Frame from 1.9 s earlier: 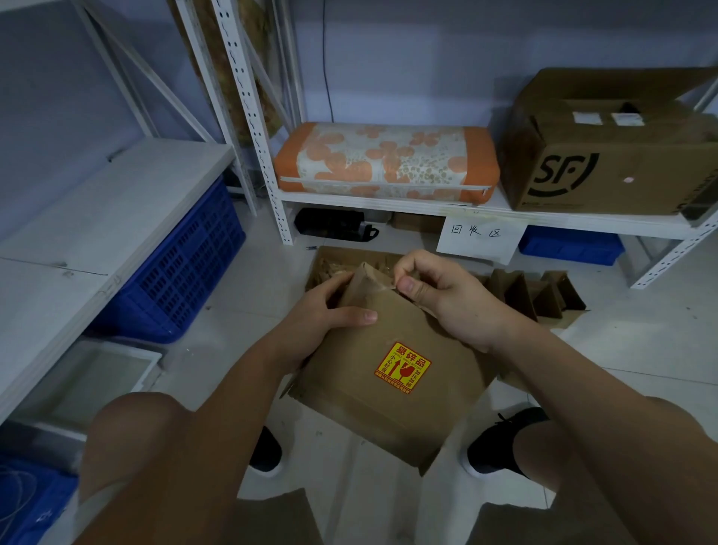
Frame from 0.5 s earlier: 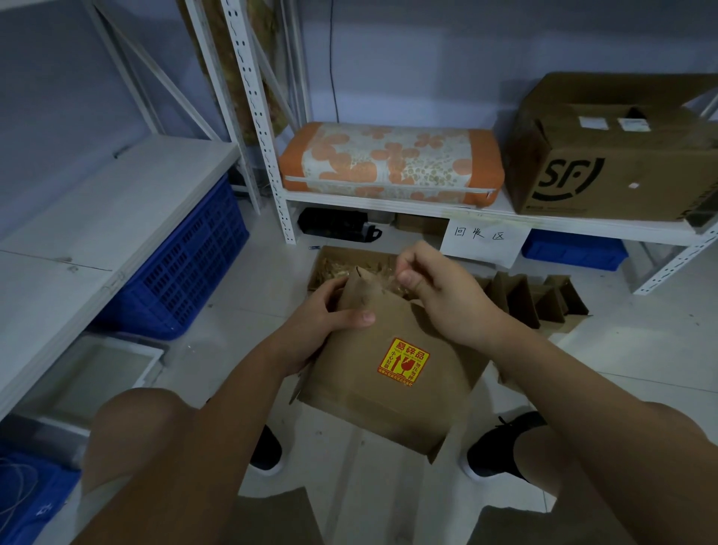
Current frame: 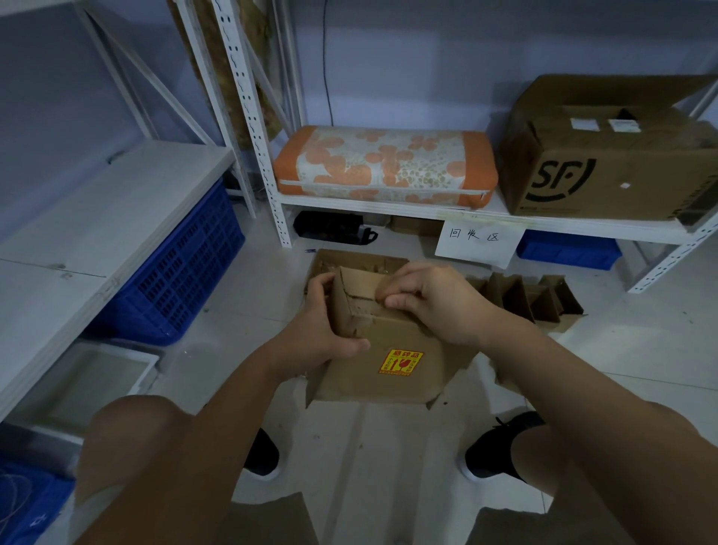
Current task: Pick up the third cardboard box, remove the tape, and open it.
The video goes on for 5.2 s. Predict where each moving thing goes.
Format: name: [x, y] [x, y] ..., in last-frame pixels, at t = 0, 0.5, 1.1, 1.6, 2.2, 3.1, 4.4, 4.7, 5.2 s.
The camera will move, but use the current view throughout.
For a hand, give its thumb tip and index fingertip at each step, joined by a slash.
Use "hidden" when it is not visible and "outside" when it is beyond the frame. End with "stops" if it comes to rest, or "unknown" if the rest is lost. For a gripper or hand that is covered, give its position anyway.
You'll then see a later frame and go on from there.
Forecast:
cardboard box with yellow fragile sticker: [384, 343] [385, 356] [382, 335] [376, 333] [388, 329] [366, 324] [388, 317] stops
strip of clear packing tape: [370, 306] [370, 298] [408, 285] [407, 290] [429, 291] [435, 271] [467, 242] [460, 245] [449, 256]
left hand: [370, 348]/[344, 278] [388, 344]/[371, 273] [361, 331]/[338, 276] [359, 334]/[333, 274] [385, 333]/[360, 269] [336, 323]/[313, 273] [428, 303]/[399, 224] [443, 304]/[419, 215] [429, 321]/[415, 228]
right hand: [389, 303]/[378, 300] [388, 300]/[382, 308] [436, 291]/[419, 290] [402, 292]/[407, 293] [422, 290]/[432, 288] [437, 263]/[427, 277] [463, 235]/[456, 255] [450, 252]/[462, 244] [439, 258]/[442, 251]

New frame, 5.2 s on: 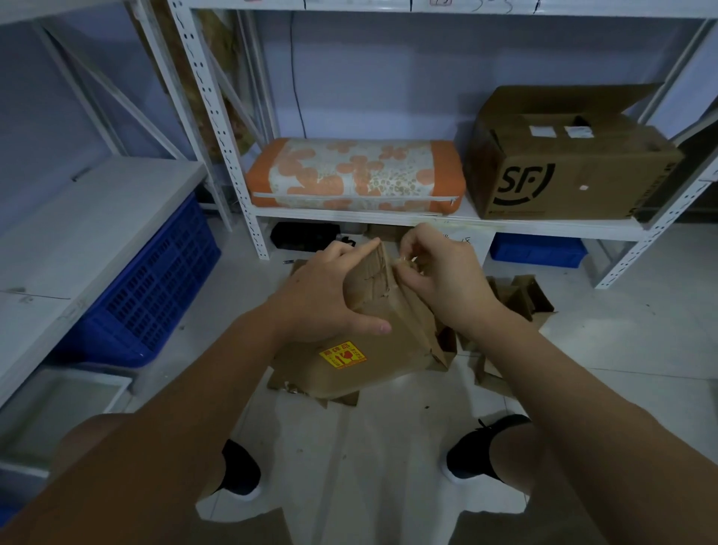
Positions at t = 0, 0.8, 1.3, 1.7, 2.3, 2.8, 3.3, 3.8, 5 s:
cardboard box with yellow fragile sticker: [357, 324] [330, 320] [315, 322] [304, 315] [318, 300] [321, 309] [321, 308] [363, 303] [385, 284]
strip of clear packing tape: [408, 263] [379, 274] [381, 286] [388, 264] [364, 279] [361, 284] hidden hidden hidden
left hand: [391, 327]/[377, 236] [372, 321]/[354, 231] [359, 325]/[346, 241] [347, 312]/[330, 250] [349, 294]/[341, 256] [349, 306]/[344, 273] [351, 308]/[346, 271] [402, 314]/[397, 262] [372, 292]/[349, 222]
right hand: [399, 265]/[402, 258] [386, 271]/[371, 256] [369, 290]/[364, 286] [384, 264]/[387, 256] [371, 286]/[372, 283] [370, 292]/[364, 289] [360, 284]/[354, 268] [398, 317]/[393, 254] [420, 286]/[426, 236]

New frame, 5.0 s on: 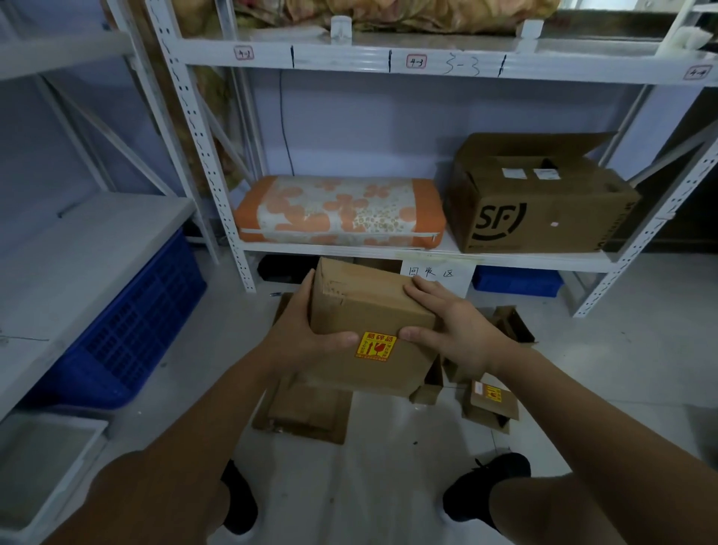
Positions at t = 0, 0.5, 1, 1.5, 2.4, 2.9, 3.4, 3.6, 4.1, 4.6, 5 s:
cardboard box with yellow fragile sticker: [368, 328] [368, 335] [358, 327] [356, 328] [374, 330] [362, 336] [364, 343] [366, 335] [372, 326] [380, 328] [385, 323]
left hand: [356, 337]/[333, 269] [359, 348]/[325, 286] [350, 334]/[318, 294] [344, 346]/[310, 285] [361, 356]/[360, 344] [365, 383]/[347, 297] [357, 376]/[327, 366] [361, 377]/[335, 368] [353, 374]/[341, 360] [327, 357]/[321, 331] [353, 367]/[349, 349]
right hand: [401, 331]/[406, 281] [396, 337]/[401, 299] [405, 321]/[399, 296] [393, 323]/[393, 308] [397, 347]/[398, 344] [394, 361]/[399, 365] [392, 363]/[390, 349] [408, 363]/[401, 362] [397, 366]/[397, 363] [415, 362]/[418, 366] [411, 360]/[414, 364]

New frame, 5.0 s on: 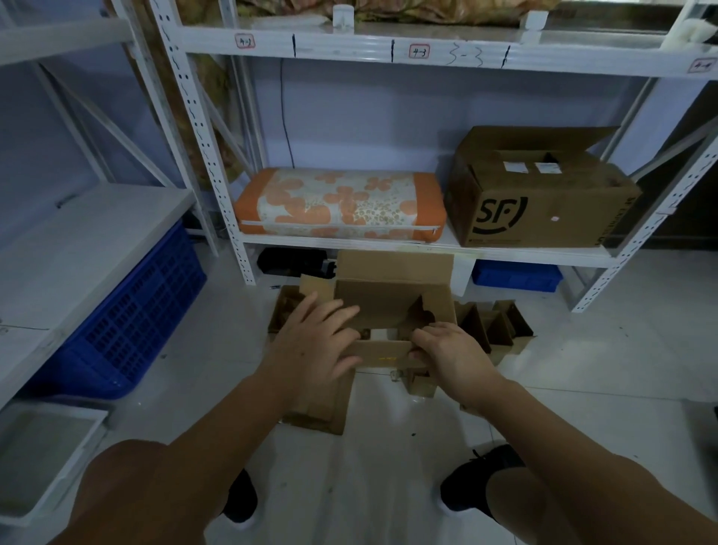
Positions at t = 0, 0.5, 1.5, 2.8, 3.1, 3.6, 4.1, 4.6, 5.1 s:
cardboard box with yellow fragile sticker: [385, 312] [380, 312] [377, 308] [399, 282] [401, 284] [379, 314] [381, 313] [370, 328] [346, 331]
left hand: [353, 356]/[349, 338] [346, 348]/[335, 347] [345, 314]/[341, 325] [365, 315]/[341, 308] [368, 305]/[367, 284] [328, 266]/[325, 243] [310, 256]/[321, 257] [304, 265]/[307, 259] [282, 273]/[269, 284]
right hand: [411, 350]/[414, 353] [411, 366]/[417, 350] [416, 327]/[439, 266] [430, 303]/[445, 256] [424, 290]/[456, 237] [433, 280]/[447, 231] [438, 286]/[467, 246] [422, 307]/[449, 263] [384, 310]/[407, 267]

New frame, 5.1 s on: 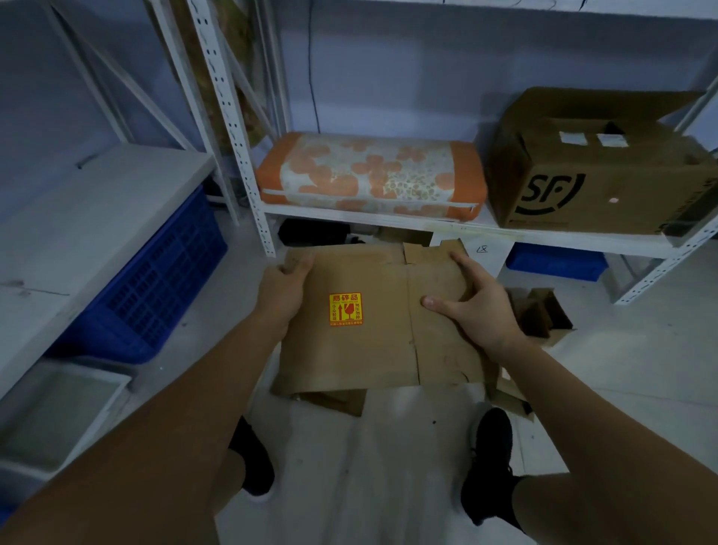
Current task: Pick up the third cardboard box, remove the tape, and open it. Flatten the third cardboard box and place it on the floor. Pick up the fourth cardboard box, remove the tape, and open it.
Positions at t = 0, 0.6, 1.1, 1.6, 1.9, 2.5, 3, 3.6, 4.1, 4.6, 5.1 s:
cardboard box with yellow fragile sticker: [376, 318] [336, 351] [328, 373] [328, 381] [329, 367] [329, 355] stops
small open cardboard box: [450, 358] [450, 358] [450, 358] [450, 358] [450, 358] [450, 358] [450, 358] [445, 353] [440, 312] [406, 285] [413, 252]
flattened brown cardboard: [331, 401] [331, 401] [331, 401] [331, 401] [319, 378] hidden hidden hidden hidden hidden hidden
left hand: [309, 252]/[294, 262] [307, 340]/[291, 306] [301, 359]/[296, 338] [302, 370]/[300, 346] [303, 366]/[297, 344] [331, 351]/[333, 328] [433, 346]/[432, 328] [434, 375]/[436, 372] [417, 325]/[426, 315] [376, 311]/[363, 251] [398, 302]/[375, 245]
right hand: [424, 301]/[453, 251] [367, 340]/[384, 306] [352, 373]/[363, 347] [344, 387]/[365, 365] [346, 373]/[362, 349] [357, 352]/[366, 331] [461, 358]/[468, 340] [458, 369]/[458, 364] [454, 332]/[457, 312] [425, 301]/[428, 270] [422, 289]/[466, 209]

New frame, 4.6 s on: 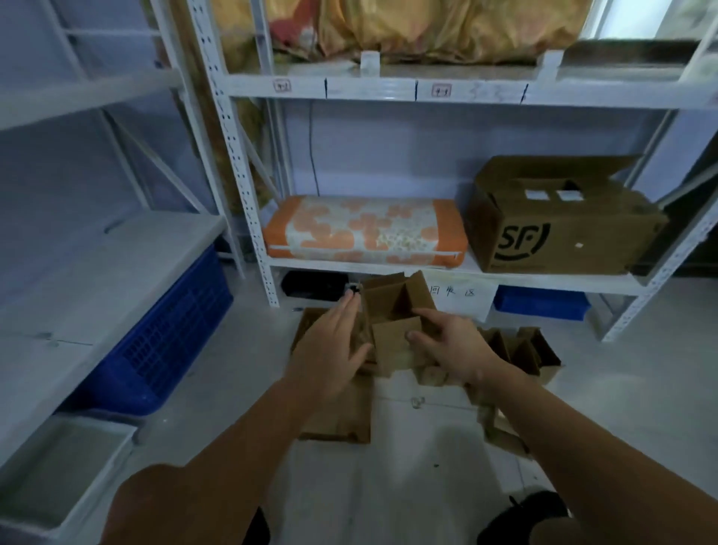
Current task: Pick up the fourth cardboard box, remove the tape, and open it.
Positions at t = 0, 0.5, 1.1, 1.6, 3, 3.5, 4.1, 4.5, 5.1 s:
small open cardboard box: [395, 320] [398, 292] [409, 299] [404, 300] [426, 300] [434, 306] [405, 302] [387, 300] [380, 295]
left hand: [370, 341]/[357, 292] [387, 332]/[366, 286] [390, 293]/[362, 251] [407, 329]/[371, 272] [411, 343]/[392, 257] [392, 333]/[369, 286] [404, 336]/[369, 267] [389, 328]/[361, 273] [379, 329]/[361, 274]
right hand: [410, 331]/[412, 306] [404, 319]/[435, 257] [425, 321]/[456, 253] [437, 324]/[448, 249] [433, 344]/[455, 282] [441, 353]/[463, 292] [424, 342]/[424, 283] [416, 313]/[433, 248] [414, 312]/[431, 262]

